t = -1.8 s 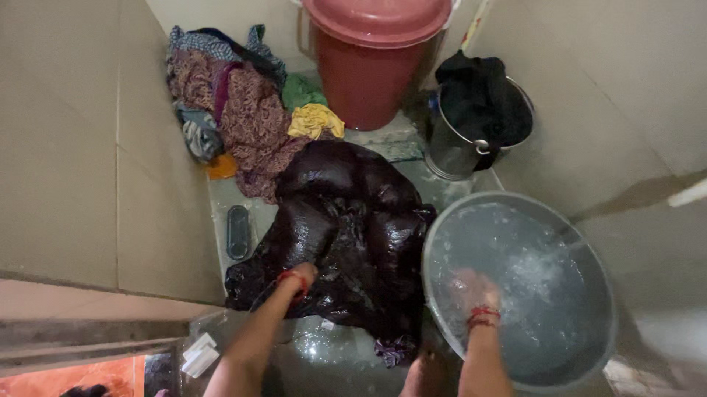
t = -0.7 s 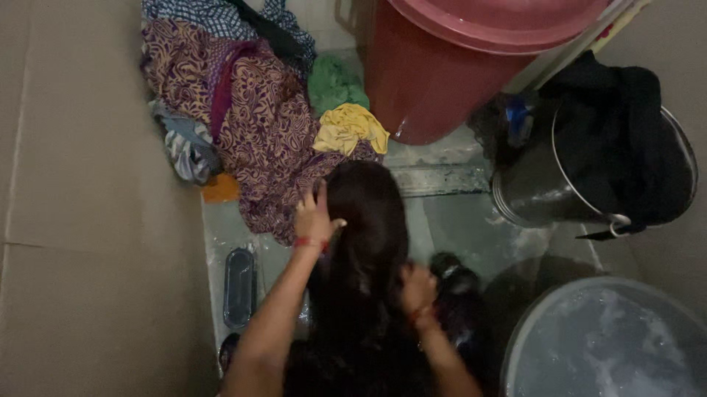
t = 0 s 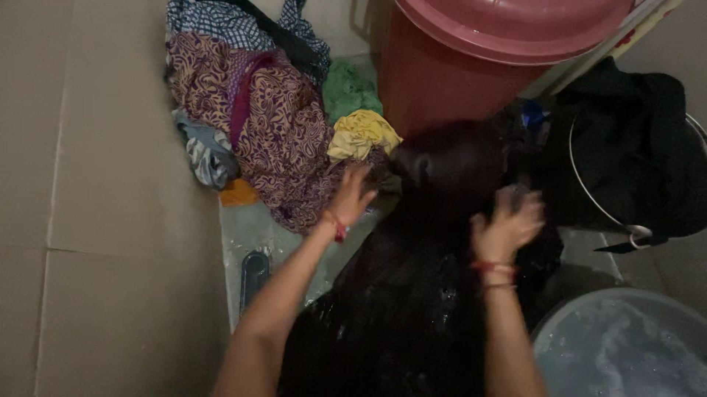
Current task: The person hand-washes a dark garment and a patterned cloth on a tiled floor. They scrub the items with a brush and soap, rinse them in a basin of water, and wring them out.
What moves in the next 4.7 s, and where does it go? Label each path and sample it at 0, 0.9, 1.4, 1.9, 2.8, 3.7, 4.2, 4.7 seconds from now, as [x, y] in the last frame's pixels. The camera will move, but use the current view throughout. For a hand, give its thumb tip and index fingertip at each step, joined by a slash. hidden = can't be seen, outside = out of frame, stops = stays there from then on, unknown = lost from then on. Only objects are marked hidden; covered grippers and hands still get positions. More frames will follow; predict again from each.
dark wet garment: [420, 276] [436, 283] [426, 286] [419, 293] [411, 305] [424, 308] [420, 320] [408, 323]
blue soap bar: [345, 238] [366, 281] [417, 299] [467, 286] [470, 336] [460, 295] [369, 356] [314, 358]
left hand: [376, 204]/[370, 172] [366, 296]/[363, 282] [336, 372]/[344, 354] [304, 393]/[297, 390] outside/[289, 394] outside/[390, 386] [338, 396]/[341, 386] outside
right hand: [476, 222]/[503, 195] [375, 316]/[387, 291] [406, 303]/[405, 299] [432, 280]/[436, 273] [450, 342]/[450, 328] [444, 316]/[443, 294] [387, 352]/[379, 343] [330, 359]/[324, 351]

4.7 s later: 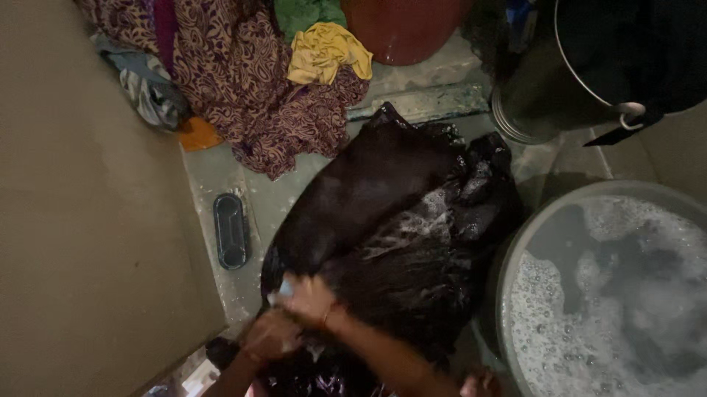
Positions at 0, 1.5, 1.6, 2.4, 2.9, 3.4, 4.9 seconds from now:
dark wet garment: [381, 248] [390, 279] [378, 282] [351, 294] [353, 306] [359, 295] [368, 254]
blue soap bar: [285, 289] [343, 269] [305, 288] [408, 225] [339, 156] [269, 141] [269, 141]
left hand: [301, 336]/[296, 329] [324, 315]/[323, 309] [311, 327]/[309, 321] [295, 323]/[287, 320] [303, 319]/[294, 319] [327, 294]/[310, 258] [359, 227]/[354, 191]
right hand: [304, 289]/[298, 283] [343, 282]/[341, 271] [322, 288]/[315, 281] [406, 237]/[403, 220] [349, 176]/[366, 152] [417, 231]/[442, 211] [355, 298]/[363, 262]

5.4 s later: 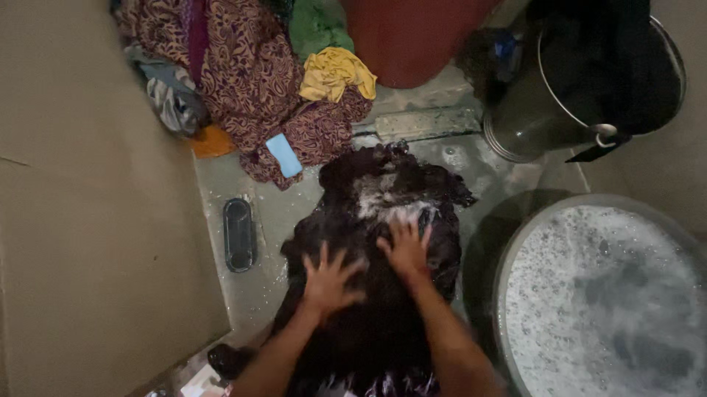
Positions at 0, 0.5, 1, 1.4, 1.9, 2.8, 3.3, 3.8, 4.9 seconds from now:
dark wet garment: [373, 265] [371, 214] [376, 223] [381, 233] [386, 221] [390, 182] [363, 193] [357, 203] [374, 207]
dark oval scrub brush: [239, 234] [239, 234] [234, 221] [314, 248] [374, 258] [412, 227] [432, 200] [422, 208] [412, 269]
left hand: [363, 299]/[358, 262] [339, 279]/[341, 248] [270, 246]/[252, 219] [314, 281]/[312, 250] [368, 270]/[364, 237] [358, 293]/[364, 280] [278, 335]/[269, 336] [273, 343]/[271, 339] [389, 290]/[373, 288]
right hand: [377, 244]/[390, 220] [404, 209]/[419, 193] [447, 249]/[457, 235] [552, 282]/[541, 273] [383, 272]/[377, 235] [405, 240]/[418, 212] [398, 222]/[399, 211] [403, 230]/[398, 208] [402, 286]/[407, 264]

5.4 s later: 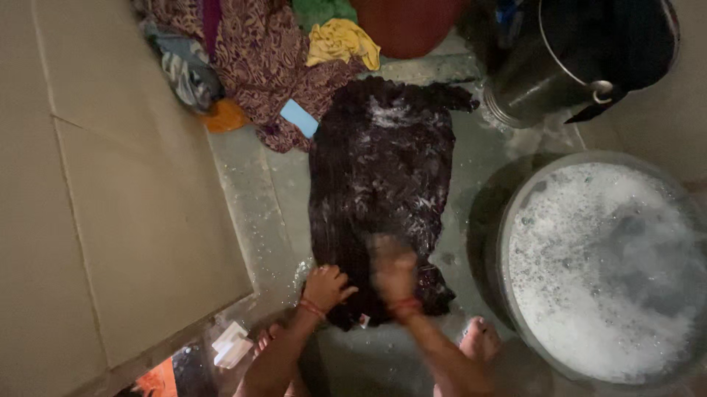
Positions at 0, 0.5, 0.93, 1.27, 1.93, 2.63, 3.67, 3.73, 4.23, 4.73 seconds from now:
dark wet garment: [378, 193] [383, 193] [375, 206] [391, 194] [384, 206] [383, 220] [387, 258] [369, 271] [366, 278] [364, 282]
dark oval scrub brush: [387, 251] [353, 213] [423, 149] [439, 227] [349, 205] [431, 227] [336, 227] [363, 221] [387, 214] [406, 200]
left hand: [351, 294]/[342, 279] [331, 317]/[323, 312] [324, 320]/[312, 313] [370, 230]/[372, 207] [331, 308]/[322, 299] [353, 198]/[351, 181] [340, 280]/[338, 276] [330, 288]/[326, 285] [325, 293]/[318, 285] [325, 294]/[319, 283]
right hand: [381, 265]/[384, 244] [358, 221]/[359, 227] [414, 168]/[416, 148] [429, 246]/[433, 226] [359, 229]/[347, 220] [421, 244]/[428, 221] [372, 234]/[370, 215] [386, 227]/[385, 209] [400, 223]/[393, 211] [397, 218]/[399, 208]

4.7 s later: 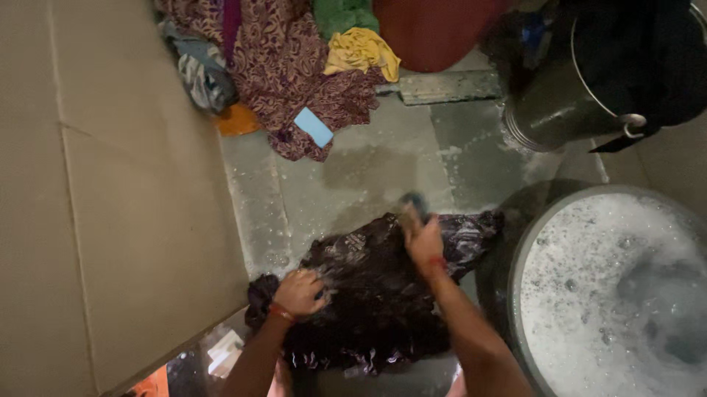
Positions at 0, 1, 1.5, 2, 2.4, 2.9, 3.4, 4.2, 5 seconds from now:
dark wet garment: [365, 292] [343, 308] [360, 247] [366, 231] [370, 223] [377, 245] [372, 249] [372, 246] [383, 278]
dark oval scrub brush: [414, 212] [269, 175] stops
wooden washing paddle: [444, 87] [444, 87] [444, 87] [438, 64] [454, 86] [660, 12] [398, 283] [401, 253] [555, 189]
left hand: [323, 299]/[318, 288] [367, 293]/[386, 270] [353, 315]/[356, 271] [394, 241]/[406, 207] [386, 237]/[402, 208] [384, 232]/[387, 201] [314, 224]/[304, 213] [306, 223]/[302, 212] [415, 294]/[412, 269]
right hand: [403, 227]/[406, 217] [356, 319]/[349, 281] [381, 244]/[385, 213] [376, 106]/[385, 90] [390, 132]/[396, 135] [501, 173]/[615, 128] [407, 323]/[425, 285] [419, 295]/[437, 271] [490, 278]/[516, 243]

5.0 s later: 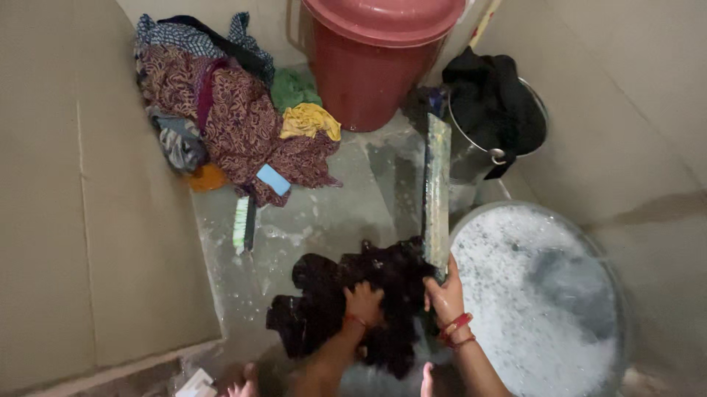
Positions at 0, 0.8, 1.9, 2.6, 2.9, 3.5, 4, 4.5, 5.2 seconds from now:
dark wet garment: [353, 303] [357, 241] [356, 240] [343, 243] [345, 251] [343, 245] [334, 249] [335, 248] [345, 249]
wooden washing paddle: [436, 198] [680, 39] [349, 250] [586, 151] [339, 274] [587, 150] [371, 214] [538, 176] [567, 113]
left hand: [383, 313]/[378, 292] [346, 268]/[340, 250] [285, 262]/[283, 254] [287, 249]/[286, 247] [277, 246]/[276, 251] [293, 248]/[289, 250] [289, 250]/[284, 246] [283, 252]/[277, 250] [284, 250]/[284, 251]
right hand: [427, 280]/[444, 249] [520, 112]/[620, 89] [377, 269]/[381, 262] [428, 146]/[445, 136] [365, 323]/[371, 306] [441, 138]/[455, 136] [383, 272]/[387, 267] [386, 180]/[413, 167] [436, 144]/[464, 142]

